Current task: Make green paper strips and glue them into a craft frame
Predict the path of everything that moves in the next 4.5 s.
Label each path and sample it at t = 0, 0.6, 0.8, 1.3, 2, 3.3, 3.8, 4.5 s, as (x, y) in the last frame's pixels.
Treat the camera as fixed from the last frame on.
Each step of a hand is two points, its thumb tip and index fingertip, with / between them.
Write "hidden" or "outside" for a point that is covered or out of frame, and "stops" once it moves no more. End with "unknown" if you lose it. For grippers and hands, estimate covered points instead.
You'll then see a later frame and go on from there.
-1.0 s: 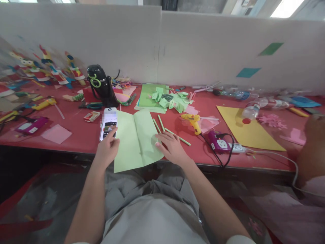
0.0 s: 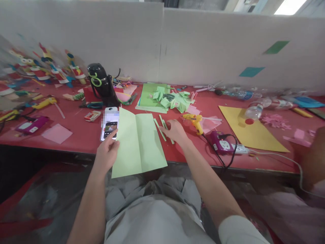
light green paper sheet: (139, 144) (142, 143) (142, 143) (143, 143) (146, 140) (146, 141) (146, 141) (144, 144)
rolled green paper strip: (170, 137) (170, 136) (169, 136) (169, 135) (169, 135) (169, 135) (169, 128) (165, 120)
rolled green paper strip: (162, 122) (161, 120) (161, 119) (161, 119) (174, 119) (163, 140) (168, 125) (163, 120)
rolled green paper strip: (160, 129) (160, 129) (160, 129) (160, 129) (160, 129) (160, 129) (160, 129) (161, 121)
left hand: (120, 141)/(118, 131) (122, 142)/(120, 131) (123, 142)/(121, 131) (123, 142)/(121, 131) (127, 137)/(125, 127) (159, 129)/(156, 133) (131, 138)/(129, 133) (130, 145)/(122, 134)
right hand: (161, 127)/(166, 126) (158, 127)/(162, 126) (161, 126)/(162, 127) (161, 124)/(162, 125) (174, 115)/(176, 120) (162, 143)/(163, 149) (166, 129)/(170, 130) (169, 128)/(169, 124)

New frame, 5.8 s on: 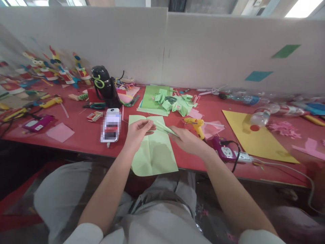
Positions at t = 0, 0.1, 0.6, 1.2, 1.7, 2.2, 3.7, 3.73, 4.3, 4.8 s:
light green paper sheet: (151, 147) (151, 147) (151, 147) (149, 151) (149, 150) (148, 150) (155, 152) stops
rolled green paper strip: (165, 129) (165, 129) (162, 124) (156, 102) hidden hidden hidden hidden hidden hidden
rolled green paper strip: (164, 127) (164, 128) (161, 123) (156, 100) hidden hidden hidden hidden hidden hidden
rolled green paper strip: (164, 130) (163, 130) (159, 124) (153, 104) hidden hidden hidden hidden hidden hidden
left hand: (155, 121)/(154, 122) (154, 120)/(153, 121) (151, 114)/(150, 116) (164, 158)/(165, 141) (164, 151)/(165, 136) (156, 132)/(155, 122) (150, 130)/(153, 121) stops
right hand: (170, 135)/(169, 138) (169, 134)/(167, 136) (163, 129)/(162, 132) (161, 109)/(160, 109) (161, 120)/(164, 118) (164, 120)/(156, 125) (168, 124)/(172, 127) stops

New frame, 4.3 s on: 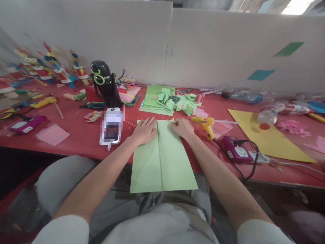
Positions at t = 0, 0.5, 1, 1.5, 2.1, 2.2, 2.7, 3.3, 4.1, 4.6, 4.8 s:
light green paper sheet: (161, 155) (162, 154) (162, 149) (162, 149) (162, 149) (162, 149) (162, 148) (162, 149) (159, 143) stops

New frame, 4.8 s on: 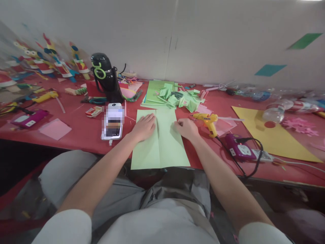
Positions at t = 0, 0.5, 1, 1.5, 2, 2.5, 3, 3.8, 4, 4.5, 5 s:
light green paper sheet: (159, 139) (159, 139) (159, 137) (158, 133) (158, 133) (163, 133) stops
right hand: (175, 123)/(179, 129) (176, 124)/(178, 130) (174, 120)/(181, 129) (175, 121)/(182, 128) (176, 123)/(180, 129) (183, 125)/(187, 132) (186, 127)/(188, 132) (187, 128)/(187, 133) (185, 124)/(187, 131) (186, 127)/(187, 132) (186, 127)/(186, 132)

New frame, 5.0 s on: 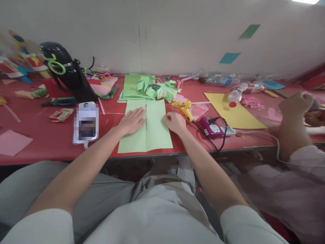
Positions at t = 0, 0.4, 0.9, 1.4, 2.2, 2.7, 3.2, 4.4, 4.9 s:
light green paper sheet: (146, 126) (146, 125) (147, 123) (147, 123) (146, 121) (146, 120) (146, 120) (146, 117) (147, 116)
right hand: (165, 117)/(166, 122) (164, 113)/(169, 121) (165, 116)/(169, 122) (166, 118)/(168, 122) (163, 116)/(169, 122) (164, 118)/(168, 123) (164, 117)/(170, 123) (165, 119)/(172, 124) (164, 120)/(172, 127)

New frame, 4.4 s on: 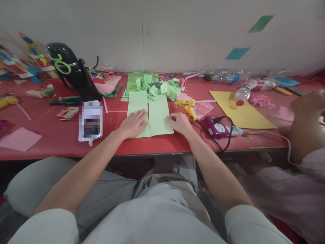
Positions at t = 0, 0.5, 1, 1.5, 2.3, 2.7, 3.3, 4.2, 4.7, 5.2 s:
light green paper sheet: (149, 116) (149, 114) (150, 115) (150, 115) (162, 116) (159, 118) (157, 126) (151, 125) (156, 121) (155, 122)
right hand: (168, 118)/(175, 123) (166, 119)/(175, 126) (168, 122)/(175, 126) (167, 122)/(177, 126) (171, 121)/(170, 116) (170, 118)/(169, 114) (165, 128)/(166, 132) (185, 109)/(188, 108) (173, 115)/(173, 112) (159, 116)/(157, 116)

